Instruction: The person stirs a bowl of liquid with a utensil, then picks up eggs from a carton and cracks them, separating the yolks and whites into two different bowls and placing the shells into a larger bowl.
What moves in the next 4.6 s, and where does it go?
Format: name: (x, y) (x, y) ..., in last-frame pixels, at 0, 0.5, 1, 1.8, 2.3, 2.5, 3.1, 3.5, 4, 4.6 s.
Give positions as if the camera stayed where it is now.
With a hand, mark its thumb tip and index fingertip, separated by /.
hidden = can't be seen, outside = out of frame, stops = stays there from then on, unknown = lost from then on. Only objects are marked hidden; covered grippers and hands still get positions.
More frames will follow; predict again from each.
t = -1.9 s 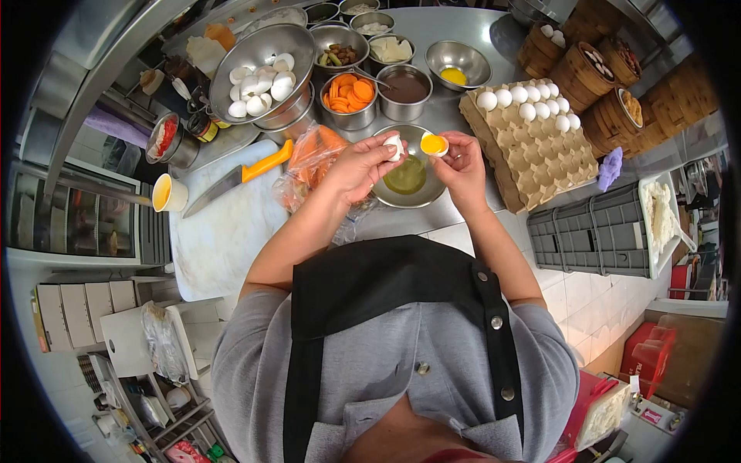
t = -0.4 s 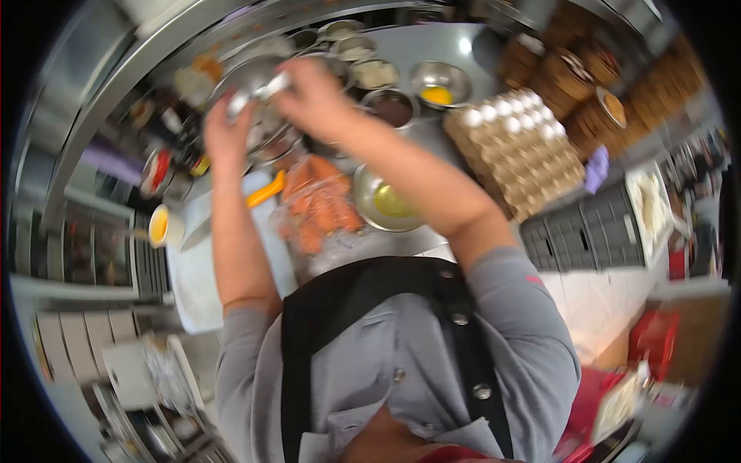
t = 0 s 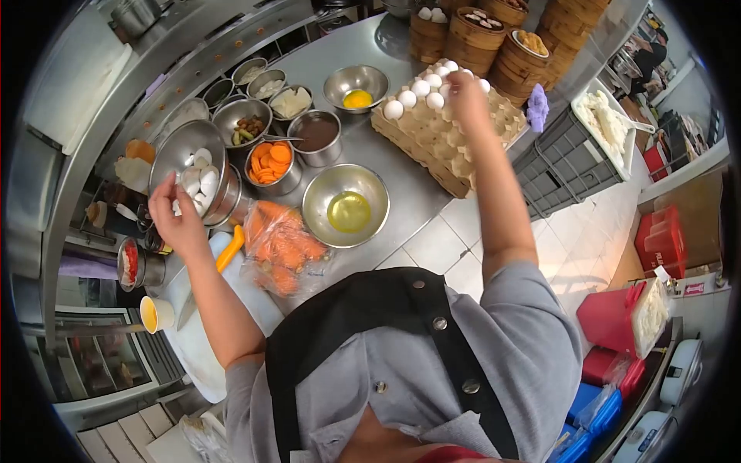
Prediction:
white egg: (466, 94) (467, 91) (450, 192) (368, 201) (342, 204) (341, 202) (348, 200) (350, 202) (350, 193) (336, 186)
left hand: (180, 189)/(173, 176) (357, 195)/(363, 185) (367, 198)/(373, 191) (366, 212)/(369, 184) (344, 212)/(342, 185) (346, 210)/(343, 184) (350, 204)/(351, 185) (349, 204)/(353, 190) (322, 200)/(327, 182) (327, 199)/(329, 177)
right hand: (453, 86)/(448, 77) (467, 90)/(473, 79) (449, 204)/(455, 184) (379, 195)/(377, 183) (352, 214)/(344, 192) (351, 210)/(343, 191) (351, 209)/(345, 190) (356, 209)/(347, 193) (365, 193)/(354, 177) (354, 192)/(340, 175)

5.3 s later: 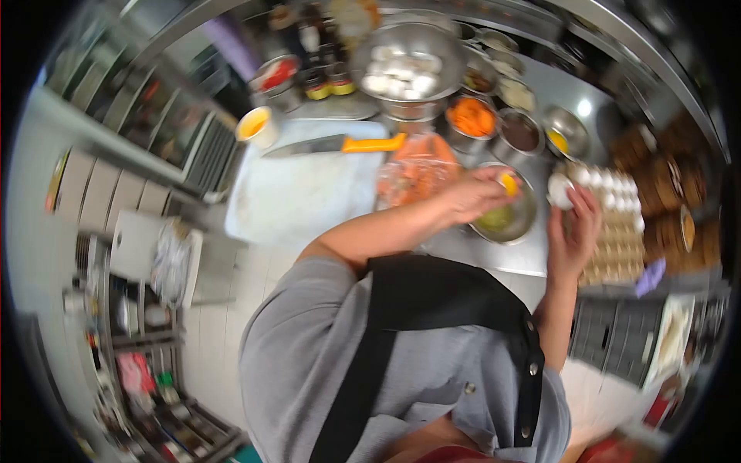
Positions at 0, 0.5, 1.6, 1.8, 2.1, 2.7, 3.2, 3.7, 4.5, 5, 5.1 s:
white egg: (559, 191) (530, 188) (524, 201) (527, 196) (576, 164) (587, 135) (539, 130) (396, 37) hidden hidden hidden
white egg: (608, 200) (608, 200) (608, 200) (608, 200) (608, 200) (608, 200) (608, 200) (611, 198) (558, 256) (540, 264) (530, 254)
left hand: (504, 189)/(514, 172) (502, 193)/(510, 175) (514, 191)/(516, 172) (507, 190)/(510, 176) (497, 210)/(517, 192) (493, 205)/(506, 182) (492, 151)/(506, 155) (387, 24)/(394, 19) (564, 139)/(559, 145) (553, 142)/(558, 146) (556, 139)/(560, 142)
right hand: (559, 210)/(569, 191) (530, 205)/(544, 183) (523, 214)/(536, 199) (533, 209)/(543, 194) (591, 181)/(599, 163) (588, 141)/(594, 133) (541, 148)/(557, 128) (603, 200)/(612, 192) (565, 261)/(564, 244) (544, 246)/(538, 250) (532, 235)/(529, 236)

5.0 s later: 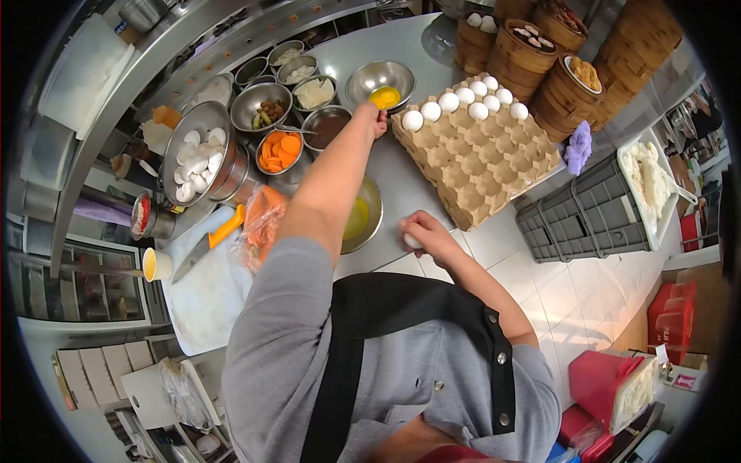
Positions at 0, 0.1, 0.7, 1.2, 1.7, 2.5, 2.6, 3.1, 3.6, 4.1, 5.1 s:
white egg: (413, 238) (399, 234) (376, 250) (387, 286) (392, 289) (384, 274) (389, 273) (386, 273) (365, 273) (341, 259) (402, 241)
steel bowl of egg yolks: (381, 87) (380, 78) (382, 108) (325, 191) (309, 227) stops
steel bowl of egg whites: (345, 212) (344, 211) (339, 215) (355, 239) (355, 247) (342, 239) (345, 239) (346, 237) (330, 236) (301, 235) (292, 248)
clear plastic bag of carrots: (265, 226) (265, 226) (265, 226) (265, 226) (265, 226) (272, 233) (273, 231) (232, 282) (170, 267) (191, 257) (191, 263)
left hand: (377, 106)/(384, 106) (376, 102)/(382, 100) (358, 125)/(356, 129) (342, 177)/(341, 181) (325, 173)/(319, 166) (268, 268)/(273, 250) (264, 272)/(271, 256) (176, 259)/(175, 267) (122, 261)/(122, 267) (190, 295)/(187, 291) (295, 297)/(285, 294)
right hand: (403, 221)/(405, 225) (384, 219)/(393, 216) (361, 234)/(368, 223) (376, 268)/(384, 258) (379, 274)/(381, 264) (370, 259)/(368, 251) (375, 257)/(373, 249) (370, 259)/(369, 250) (350, 258)/(352, 248) (321, 245)/(328, 242) (405, 240)/(401, 229)

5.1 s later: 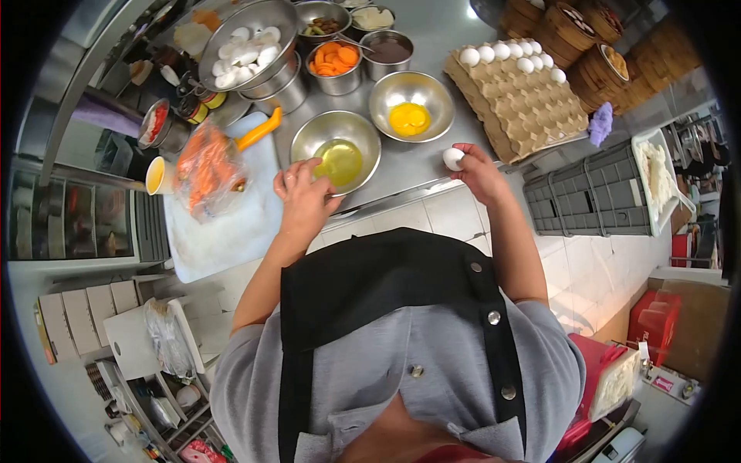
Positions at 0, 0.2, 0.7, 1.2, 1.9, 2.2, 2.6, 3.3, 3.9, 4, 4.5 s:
white egg: (454, 159) (473, 161) (490, 162) (452, 134) (417, 116) (427, 111) (427, 112) (397, 110) (328, 144) (328, 143) (334, 127)
left hand: (337, 201)/(329, 195) (350, 200)/(339, 183) (422, 157)/(424, 146) (444, 149)/(456, 115) (415, 116)/(421, 105) (426, 113)/(434, 102) (422, 107)/(429, 101) (392, 109)/(401, 102) (321, 140)/(329, 132) (317, 139)/(325, 130) (296, 144)/(304, 120)
right hand: (460, 155)/(453, 147) (467, 170)/(476, 154) (480, 171)/(498, 157) (468, 126)/(457, 126) (425, 126)/(421, 104) (427, 121)/(425, 101) (420, 117)/(420, 98) (393, 118)/(391, 100) (331, 148)/(325, 134) (334, 146)/(328, 130) (345, 131)/(339, 111)

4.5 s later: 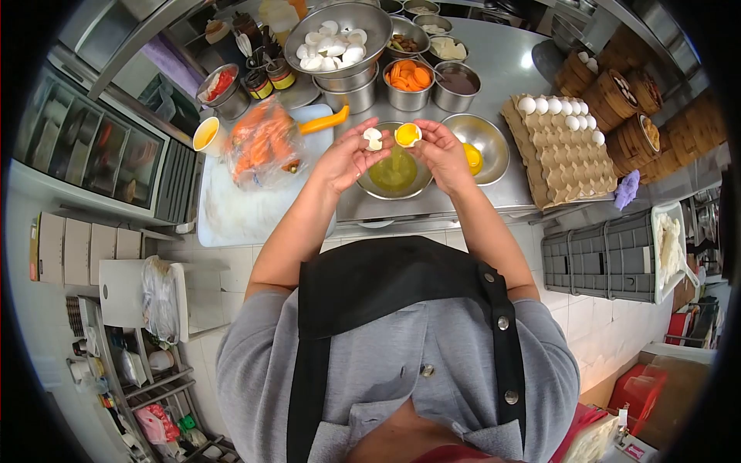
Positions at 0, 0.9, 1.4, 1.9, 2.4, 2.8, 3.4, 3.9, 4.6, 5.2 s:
white egg: (406, 135) (411, 108) (430, 115) (405, 136) (406, 119) (467, 67) (456, 135) (340, 28) hidden hidden
white egg: (527, 105) (527, 105) (527, 105) (527, 105) (527, 105) (527, 105) (527, 105) (526, 105) (545, 128) (487, 179)
left hand: (369, 141)/(378, 122) (378, 138)/(383, 118) (378, 133)/(380, 110) (389, 137)/(380, 110) (384, 135)/(372, 119) (384, 164)/(387, 135) (407, 132)/(419, 125) (329, 22)/(340, 16) (414, 110)/(420, 94) (464, 169)/(476, 143)
right hand: (417, 141)/(414, 123) (415, 126)/(408, 106) (428, 132)/(438, 110) (405, 152)/(421, 131) (404, 132)/(420, 111) (461, 82)/(486, 58) (460, 148)/(468, 128) (524, 112)/(524, 97) (542, 133)/(555, 121) (494, 181)/(498, 168)

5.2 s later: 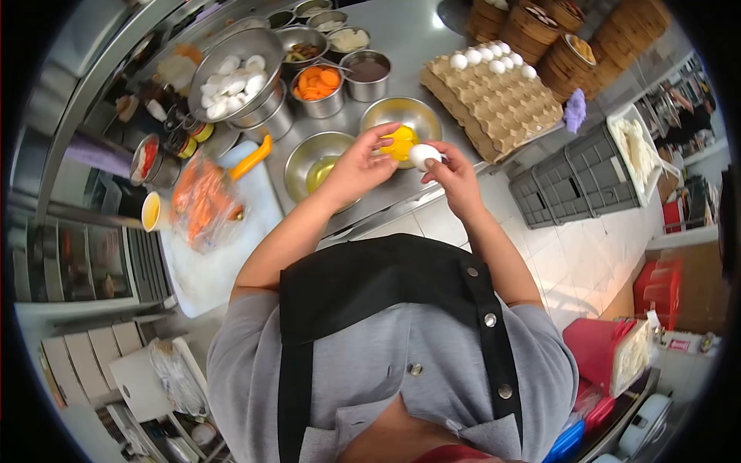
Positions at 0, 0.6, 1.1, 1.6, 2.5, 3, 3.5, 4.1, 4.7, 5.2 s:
white egg: (425, 156) (307, 174) (310, 166) (308, 165) (310, 142) (300, 151) (308, 93) (322, 154) (329, 160) (360, 82)
left hand: (394, 159)/(397, 129) (322, 176)/(320, 153) (323, 166)/(328, 148) (314, 163)/(315, 148) (290, 168)/(289, 149) (298, 162)/(295, 138) (298, 159)/(296, 135) (312, 158)/(301, 128) (305, 156)/(302, 138) (327, 173)/(315, 155)
right hand: (430, 158)/(431, 144) (329, 175)/(319, 155) (326, 173)/(316, 151) (329, 169)/(320, 149) (330, 146)/(321, 120) (326, 148)/(313, 125) (338, 102)/(300, 84) (339, 157)/(339, 132) (341, 162)/(343, 139) (367, 97)/(371, 66)

